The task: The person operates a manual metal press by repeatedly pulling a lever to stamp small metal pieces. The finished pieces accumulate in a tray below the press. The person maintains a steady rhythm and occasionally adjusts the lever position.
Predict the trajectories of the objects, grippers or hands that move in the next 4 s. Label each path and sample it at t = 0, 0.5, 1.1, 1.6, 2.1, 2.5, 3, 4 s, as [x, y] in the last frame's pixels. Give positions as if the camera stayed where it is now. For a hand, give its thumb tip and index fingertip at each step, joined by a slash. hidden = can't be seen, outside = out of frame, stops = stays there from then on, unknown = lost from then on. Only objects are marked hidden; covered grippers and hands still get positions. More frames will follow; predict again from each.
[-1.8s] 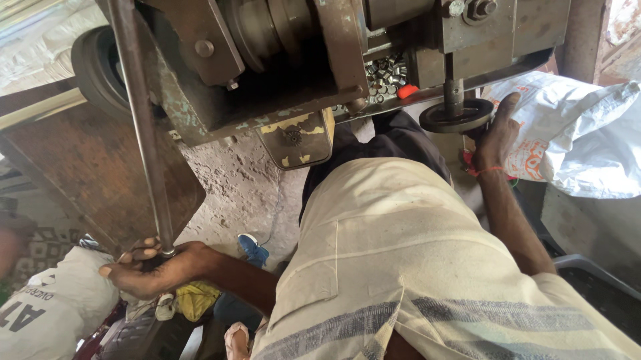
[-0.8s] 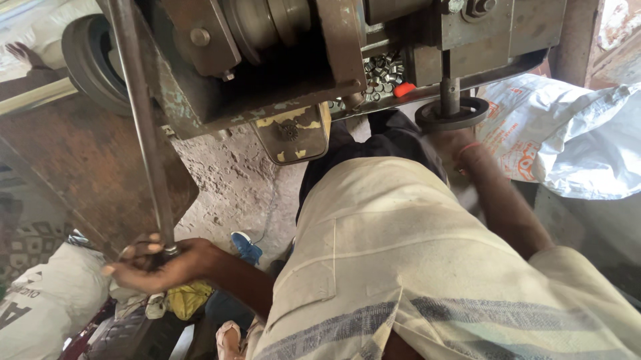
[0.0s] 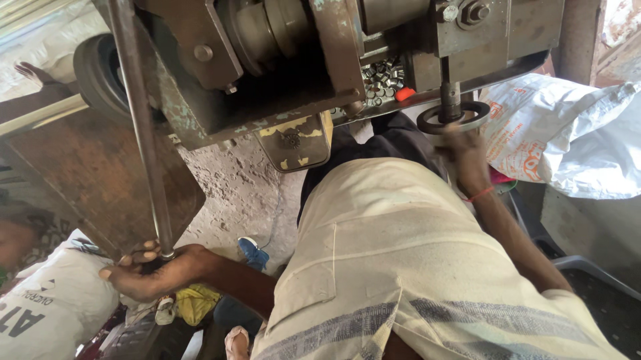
left hand: [118, 282]/[124, 256] [108, 282]/[134, 258] [102, 280]/[128, 262] [104, 285]/[133, 261] [108, 284]/[131, 260] [104, 284]/[132, 262] [105, 281]/[131, 259] [108, 284]/[136, 263]
right hand: [453, 120]/[442, 130] [512, 106]/[474, 126] [440, 149]/[431, 149] [431, 137]/[429, 132] [482, 112]/[457, 118] [514, 96]/[474, 115] [422, 130]/[429, 132] [450, 122]/[449, 115]

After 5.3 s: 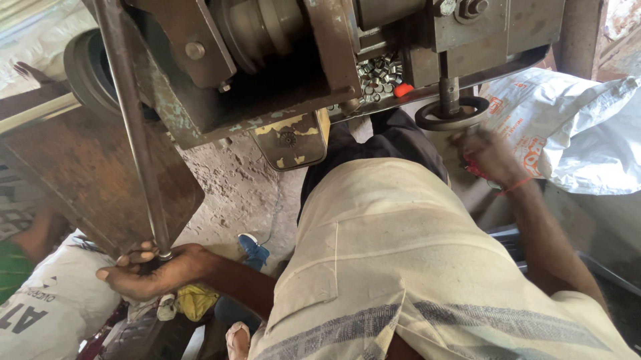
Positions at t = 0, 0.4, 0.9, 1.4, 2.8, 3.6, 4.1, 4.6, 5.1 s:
left hand: [103, 279]/[125, 260] [108, 284]/[131, 263] [103, 287]/[127, 262] [137, 265]/[115, 273] [107, 282]/[118, 259] [104, 282]/[128, 260] [115, 283]/[123, 263] [109, 288]/[136, 265] [102, 282]/[127, 260]
right hand: [455, 143]/[450, 140] [438, 127]/[439, 114] [424, 135]/[422, 138] [510, 92]/[470, 110] [456, 123]/[448, 118] [515, 93]/[476, 119] [458, 125]/[454, 126] [435, 127]/[434, 119] [432, 131]/[431, 128]

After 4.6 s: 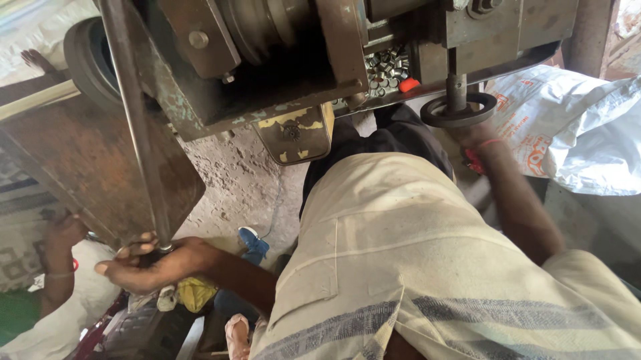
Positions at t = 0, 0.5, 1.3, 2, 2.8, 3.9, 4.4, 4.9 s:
long metal lever: [137, 116] [134, 114] [138, 118] [148, 123] [132, 119] [131, 127] stops
left hand: [107, 279]/[135, 256] [100, 273]/[125, 251] [128, 254]/[101, 261] [125, 273]/[133, 253] [116, 277]/[124, 249] [105, 271]/[111, 251] [114, 260]/[83, 260] [103, 280]/[127, 253]
right hand: [439, 122]/[438, 115] [436, 126]/[435, 124] [457, 116]/[447, 135] [444, 121]/[440, 114] [488, 109]/[461, 116] [435, 147]/[429, 144] [444, 134]/[443, 121] [492, 107]/[460, 114]

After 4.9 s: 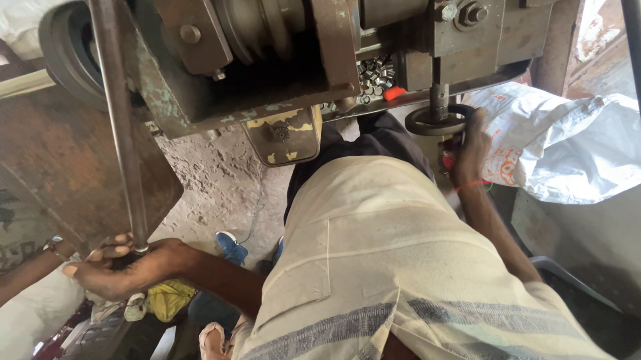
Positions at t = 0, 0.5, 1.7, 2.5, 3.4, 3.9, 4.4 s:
long metal lever: [121, 118] [122, 116] [119, 115] [116, 115] [121, 113] [110, 108] [116, 108]
left hand: [78, 282]/[105, 254] [101, 259]/[74, 259] [78, 286]/[104, 253] [99, 257]/[61, 272] [93, 285]/[87, 255] [84, 278]/[95, 254] [83, 279]/[103, 256]
right hand: [477, 117]/[447, 122] [485, 112]/[457, 133] [444, 130]/[436, 126] [500, 104]/[462, 126] [419, 127]/[417, 121] [438, 123]/[438, 119] [497, 107]/[457, 116]

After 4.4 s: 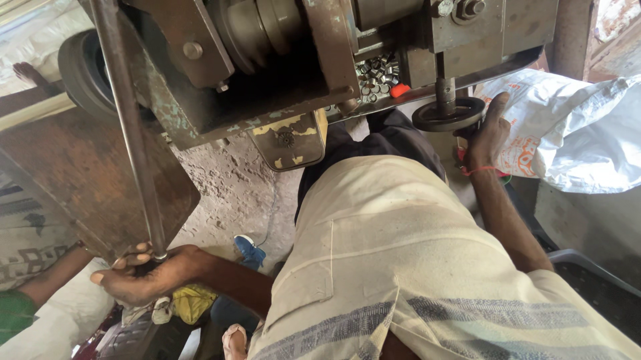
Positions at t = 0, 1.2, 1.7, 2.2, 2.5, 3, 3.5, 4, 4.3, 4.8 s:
left hand: [109, 287]/[126, 265] [114, 289]/[116, 261] [126, 268]/[108, 268] [103, 283]/[134, 261] [117, 279]/[126, 260] [107, 283]/[129, 263] [99, 292]/[132, 265] [100, 287]/[129, 260] [122, 269]/[106, 266] [121, 268]/[100, 268]
right hand: [506, 100]/[466, 111] [438, 123]/[431, 116] [427, 126]/[432, 118] [505, 94]/[465, 112] [478, 112]/[457, 136] [445, 142]/[435, 141] [422, 141]/[416, 135] [475, 111]/[450, 119] [502, 97]/[463, 109] [418, 130]/[418, 137]

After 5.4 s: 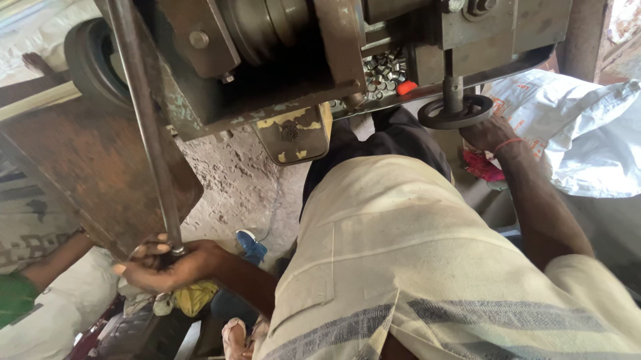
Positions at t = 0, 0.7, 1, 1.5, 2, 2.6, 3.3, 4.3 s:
left hand: [142, 265]/[110, 266] [118, 267]/[124, 250] [136, 253]/[106, 260] [113, 274]/[141, 253] [109, 277]/[128, 258] [100, 273]/[137, 252] [111, 271]/[141, 250] [123, 276]/[134, 251]
right hand: [448, 120]/[444, 115] [456, 115]/[440, 122] [516, 92]/[474, 107] [433, 124]/[432, 133] [439, 136]/[435, 129] [462, 114]/[455, 106] [520, 86]/[489, 118] [452, 118]/[451, 115]

